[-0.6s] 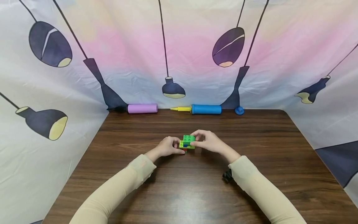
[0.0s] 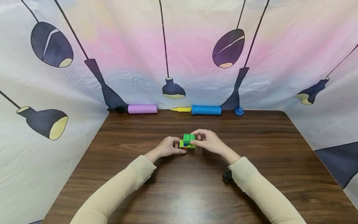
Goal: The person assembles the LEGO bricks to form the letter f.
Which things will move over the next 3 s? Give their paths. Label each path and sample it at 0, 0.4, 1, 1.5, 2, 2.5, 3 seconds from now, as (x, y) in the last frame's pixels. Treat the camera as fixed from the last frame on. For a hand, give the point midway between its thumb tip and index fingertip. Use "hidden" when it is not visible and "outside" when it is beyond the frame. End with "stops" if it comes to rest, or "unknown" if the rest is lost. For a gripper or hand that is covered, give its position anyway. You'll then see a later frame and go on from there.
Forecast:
multicolored LEGO brick assembly: (188, 143) (192, 141) (198, 140) stops
left hand: (179, 150) (183, 149) (189, 148) (189, 151) stops
right hand: (186, 139) (193, 134) (199, 132) (200, 134) (201, 134) (201, 135) (201, 137)

